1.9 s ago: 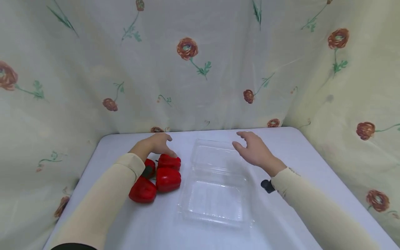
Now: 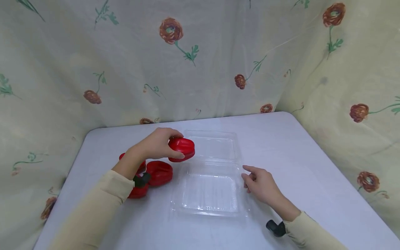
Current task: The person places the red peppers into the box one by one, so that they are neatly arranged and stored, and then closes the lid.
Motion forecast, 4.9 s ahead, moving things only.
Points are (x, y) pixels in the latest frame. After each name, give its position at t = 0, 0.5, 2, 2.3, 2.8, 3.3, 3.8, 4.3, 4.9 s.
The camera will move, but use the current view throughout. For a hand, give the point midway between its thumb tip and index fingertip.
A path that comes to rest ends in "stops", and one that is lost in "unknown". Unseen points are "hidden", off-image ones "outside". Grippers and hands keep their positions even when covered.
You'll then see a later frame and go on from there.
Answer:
red bell pepper: (181, 149) (195, 167) (206, 173) (206, 172) (214, 172) stops
red bell pepper: (159, 173) (159, 173) (159, 173) (159, 173) (159, 173) (162, 172) (163, 164) (183, 158) (221, 166)
left hand: (188, 147) (202, 165) (204, 173) (204, 171) (181, 162) (170, 170) (170, 163) (190, 159) (224, 165)

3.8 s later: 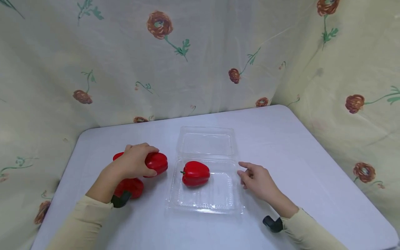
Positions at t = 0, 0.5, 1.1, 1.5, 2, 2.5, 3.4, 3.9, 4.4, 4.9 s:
red bell pepper: (156, 163) (176, 157) (216, 164) (226, 171) (224, 174) (225, 174) (219, 173) stops
red bell pepper: (119, 158) (119, 158) (119, 158) (119, 158) (119, 158) (119, 158) (119, 158) (119, 158) (129, 162) (131, 154)
left hand: (164, 162) (184, 157) (219, 162) (230, 169) (229, 172) (230, 173) (207, 156) (164, 150) (138, 159) (140, 152)

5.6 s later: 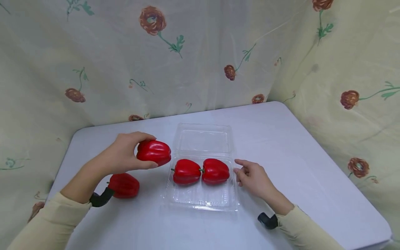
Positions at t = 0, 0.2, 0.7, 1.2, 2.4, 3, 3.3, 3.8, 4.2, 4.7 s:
red bell pepper: (154, 153) (166, 159) (185, 180) (186, 187) (184, 188) (185, 183) stops
red bell pepper: (124, 185) (124, 185) (124, 185) (124, 185) (124, 185) (124, 185) (124, 185) (121, 181) (122, 182) (127, 175)
left hand: (163, 153) (174, 158) (192, 177) (193, 185) (195, 185) (166, 175) (148, 175) (136, 181) (135, 181) (138, 176)

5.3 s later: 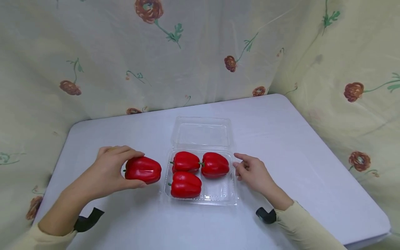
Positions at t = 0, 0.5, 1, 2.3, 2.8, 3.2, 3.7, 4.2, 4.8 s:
red bell pepper: (143, 170) (170, 166) (195, 168) (223, 184) (221, 186) (220, 188) (219, 188) (216, 188) (216, 188)
left hand: (152, 168) (178, 164) (202, 166) (227, 181) (224, 183) (223, 186) (224, 184) (198, 142) (180, 133)

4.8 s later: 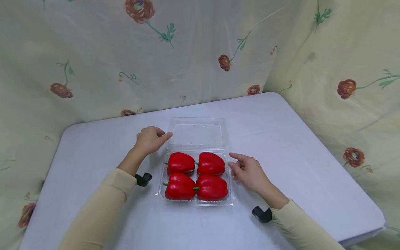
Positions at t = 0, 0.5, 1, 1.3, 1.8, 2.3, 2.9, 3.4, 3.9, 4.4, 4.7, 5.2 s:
clear plastic box with hinged lid: (196, 160) (196, 160) (196, 160) (196, 160) (195, 156) (194, 155) (194, 170) (194, 174) stops
left hand: (175, 134) (175, 138) (175, 138) (174, 137) (173, 132) (171, 136) (165, 150) (167, 156) (167, 160) (166, 160) (167, 160) (163, 160)
right hand: (231, 157) (233, 154) (231, 136) (228, 136) (230, 133) (232, 136) (234, 152) (233, 161) (234, 165) (237, 178) (235, 195) (236, 201)

